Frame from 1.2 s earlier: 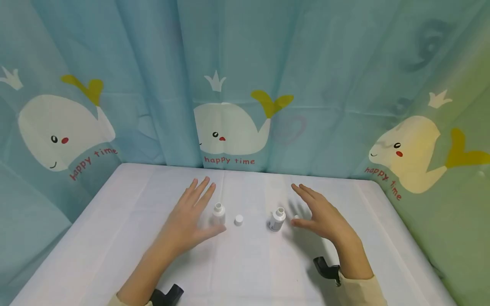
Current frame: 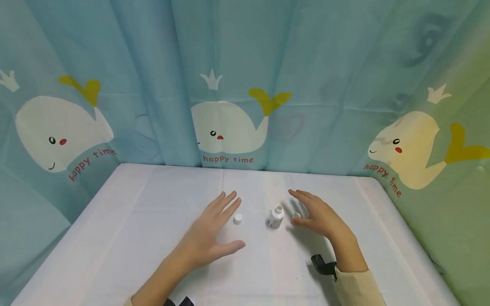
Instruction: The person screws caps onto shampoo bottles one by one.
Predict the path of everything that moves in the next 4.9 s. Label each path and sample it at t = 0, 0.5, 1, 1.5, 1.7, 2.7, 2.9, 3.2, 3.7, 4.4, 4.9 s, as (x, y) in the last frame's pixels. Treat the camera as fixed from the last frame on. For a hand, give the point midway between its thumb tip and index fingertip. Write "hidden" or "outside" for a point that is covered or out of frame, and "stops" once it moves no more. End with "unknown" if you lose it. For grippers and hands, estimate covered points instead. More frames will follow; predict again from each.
small white shampoo bottle: (276, 218) (276, 218) (276, 218) (276, 218) (276, 218) (277, 216) (277, 216) (277, 216) (277, 216) (270, 216) (262, 217)
small white bottle cap: (298, 216) (298, 216) (298, 216) (298, 216) (298, 216) (298, 216) (298, 216) (298, 216) (296, 217) (293, 213) (283, 208)
left hand: (241, 222) (253, 225) (258, 224) (264, 216) (267, 214) (276, 213) (277, 215) (279, 216) (279, 217) (274, 217) (266, 218)
right hand: (291, 207) (292, 212) (292, 213) (292, 215) (292, 215) (291, 218) (290, 219) (290, 219) (292, 219) (291, 216) (282, 210)

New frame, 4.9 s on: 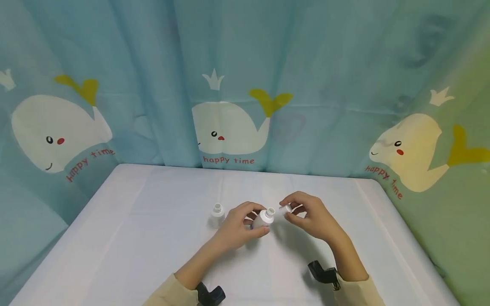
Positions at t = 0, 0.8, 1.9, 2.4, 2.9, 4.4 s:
small white shampoo bottle: (263, 219) (254, 217) (254, 222) stops
small white bottle cap: (285, 210) (278, 209) (271, 214) stops
right hand: (284, 212) (278, 210) (270, 216) stops

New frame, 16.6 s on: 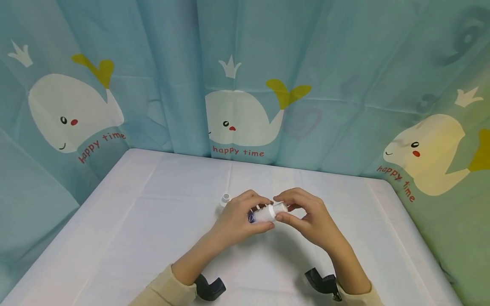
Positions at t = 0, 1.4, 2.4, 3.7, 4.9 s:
small white shampoo bottle: (262, 215) (300, 204) (303, 208) stops
small white bottle cap: (280, 208) (306, 196) stops
left hand: (273, 216) (303, 203) (302, 201) (230, 189) (230, 205)
right hand: (276, 211) (305, 205) (309, 200) (252, 200) (239, 220)

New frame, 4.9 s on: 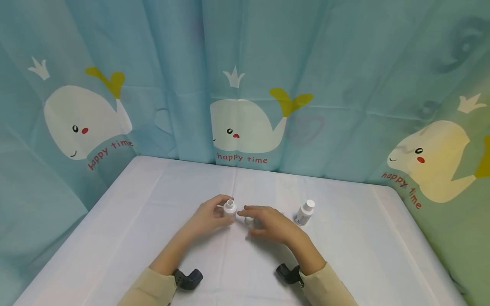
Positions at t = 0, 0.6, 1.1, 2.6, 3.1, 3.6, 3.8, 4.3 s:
small white shampoo bottle: (230, 211) (229, 211) (231, 208) (236, 208) (238, 213) stops
small white bottle cap: (249, 220) (251, 227) (253, 223) (257, 201) (255, 204) stops
left hand: (233, 210) (232, 212) (234, 209) (240, 209) (244, 214) stops
right hand: (243, 225) (250, 235) (250, 226) (257, 203) (255, 206) stops

